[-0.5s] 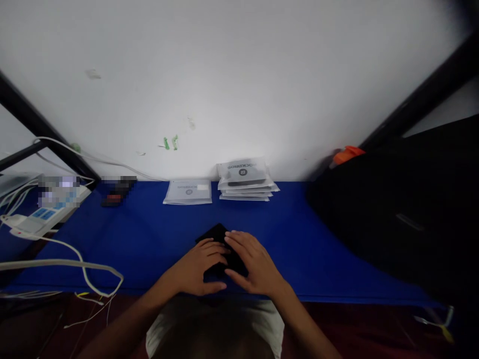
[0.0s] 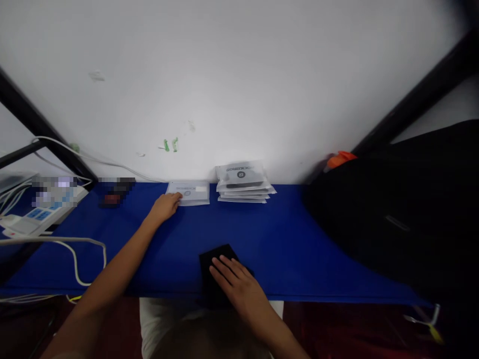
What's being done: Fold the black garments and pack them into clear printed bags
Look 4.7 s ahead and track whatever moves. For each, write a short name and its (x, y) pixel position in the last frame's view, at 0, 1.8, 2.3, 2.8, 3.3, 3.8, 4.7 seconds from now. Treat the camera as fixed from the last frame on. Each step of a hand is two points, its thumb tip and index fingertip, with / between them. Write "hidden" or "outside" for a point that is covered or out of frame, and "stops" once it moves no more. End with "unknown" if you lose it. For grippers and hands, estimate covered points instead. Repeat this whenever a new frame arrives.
black garment: (222, 271) hidden (214, 229) (216, 234) hidden hidden hidden
clear printed bag: (188, 193) (214, 228) (217, 226) (213, 231) (217, 235) (244, 165) (238, 168)
left hand: (178, 202)/(183, 199) (201, 266)/(229, 243) (191, 242)/(199, 239) (194, 250)/(203, 251) (202, 257)/(210, 260) (197, 247)/(201, 242) (215, 221)/(215, 209)

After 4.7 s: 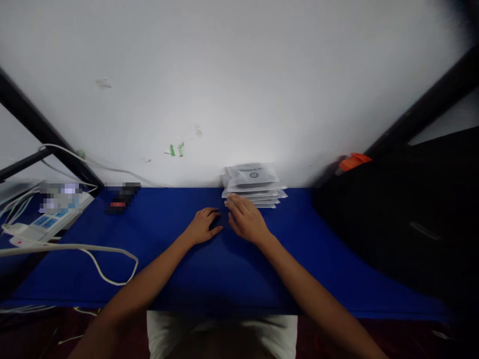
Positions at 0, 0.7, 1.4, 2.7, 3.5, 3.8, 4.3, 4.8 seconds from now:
clear printed bag: (253, 176) (253, 176) (253, 176) (253, 176) (234, 180) (239, 180) (218, 207) (196, 226)
left hand: (223, 228)/(222, 215) (221, 230)/(222, 215) (221, 230)/(222, 216) (209, 212)/(202, 198) (211, 199)/(214, 197) (205, 208)/(207, 210) (184, 240)/(186, 245) (223, 243)/(225, 241)
right hand: (231, 214)/(222, 202) (228, 225)/(225, 218) (228, 226)/(224, 219) (229, 226)/(225, 219) (230, 225)/(226, 219) (235, 218)/(237, 208) (229, 229)/(227, 216) (224, 242)/(219, 244)

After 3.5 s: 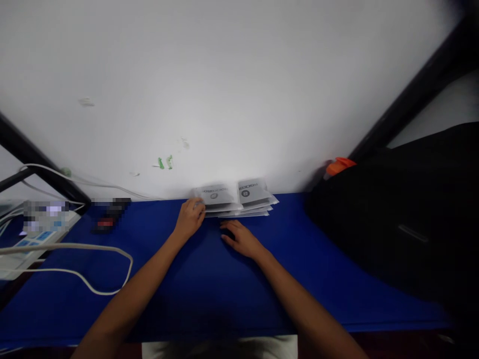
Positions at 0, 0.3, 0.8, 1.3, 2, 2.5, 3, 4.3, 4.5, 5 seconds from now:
black garment: hidden hidden hidden hidden hidden hidden hidden (203, 269) (210, 262) (220, 261)
clear printed bag: (216, 195) (209, 204) (186, 236) (170, 253) (180, 241) (196, 248) (208, 241) (193, 223) (190, 220) (184, 214)
left hand: (203, 210)/(205, 208) (196, 221)/(198, 223) (173, 258)/(175, 263) (214, 259)/(216, 256) (171, 249)/(174, 249) (189, 268)/(183, 259) (194, 241)/(197, 240) (192, 228)/(192, 217) (194, 224)/(192, 214) (191, 220)/(184, 212)
right hand: (223, 236)/(219, 230) (227, 229)/(229, 219) (220, 242)/(217, 228) (216, 257)/(210, 259) (232, 237)/(227, 241) (223, 246)/(231, 247) (202, 263)/(193, 245) (218, 270)/(201, 267) (228, 257)/(211, 257) (250, 262)/(227, 260)

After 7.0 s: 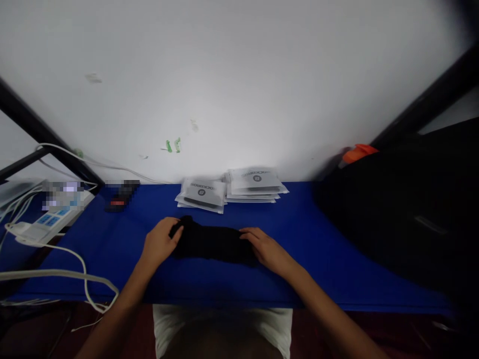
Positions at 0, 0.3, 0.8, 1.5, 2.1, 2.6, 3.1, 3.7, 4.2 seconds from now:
black garment: (213, 242) (218, 238) (223, 232) (216, 238) (214, 262) stops
clear printed bag: (202, 194) (202, 194) (202, 194) (202, 194) (202, 194) (201, 192) (195, 181) (217, 237) (218, 234)
left hand: (180, 226)/(180, 225) (173, 230)/(178, 215) (185, 209)/(188, 207) (184, 262)/(181, 260) (204, 268)/(204, 236) (198, 272)/(198, 240) (196, 267)/(197, 236) (213, 254)/(217, 252) (217, 248)/(219, 250)
right hand: (258, 246)/(239, 240) (269, 244)/(250, 237) (259, 217)/(259, 214) (262, 254)/(262, 253) (228, 231)/(227, 229) (205, 211)/(206, 194) (217, 196)/(212, 183) (252, 255)/(242, 251) (256, 246)/(243, 245)

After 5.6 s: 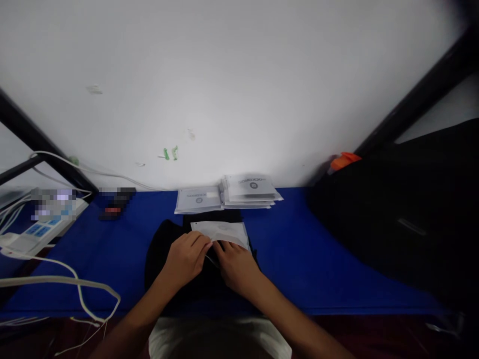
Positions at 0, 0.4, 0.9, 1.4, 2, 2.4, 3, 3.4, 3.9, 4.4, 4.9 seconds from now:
clear printed bag: (221, 236) (221, 240) (221, 235) (200, 197) stops
black garment: hidden (218, 262) (245, 257) (219, 255) (214, 250) (214, 251) (214, 255) (201, 256) (213, 255) (210, 247) (207, 251)
left hand: (209, 242)/(210, 246) (202, 258)/(225, 248) (196, 237)/(203, 234) (194, 205)/(198, 204) (219, 258)/(222, 227) (200, 257)/(200, 229) (211, 272)/(210, 255) (148, 257)/(154, 236) (192, 264)/(194, 262) (185, 216)/(186, 207) (181, 239)/(184, 239)
right hand: (225, 261)/(211, 243) (239, 282)/(222, 269) (278, 267)/(265, 254) (253, 265)/(237, 258) (247, 253)/(233, 253) (256, 245)/(243, 247) (261, 245)/(248, 246) (260, 246)/(246, 246) (255, 261)/(244, 248) (242, 216)/(240, 208) (234, 243)/(237, 243)

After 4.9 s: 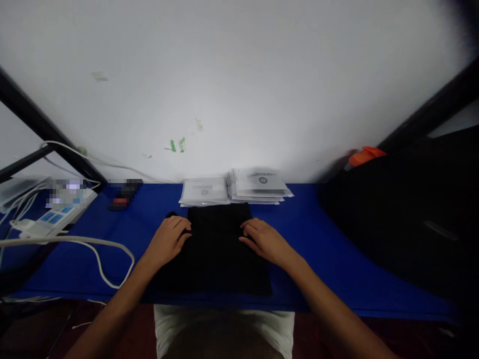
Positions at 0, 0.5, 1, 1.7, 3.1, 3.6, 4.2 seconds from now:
black garment: (216, 246) (211, 252) (208, 249) (218, 259) stops
clear printed bag with black garment inside: (263, 181) (263, 181) (263, 181) (263, 181) (220, 233) (211, 235) (230, 236)
left hand: (188, 232)/(190, 232) (180, 240)/(177, 234) (163, 216)/(162, 216) (214, 274)/(212, 239) (193, 241)/(198, 239) (238, 257)/(244, 259) (197, 255)/(197, 257)
right hand: (241, 238)/(244, 239) (236, 262)/(234, 251) (228, 273)/(230, 242) (239, 261)/(241, 245) (258, 248)/(247, 246) (247, 256)/(237, 257) (271, 245)/(261, 246)

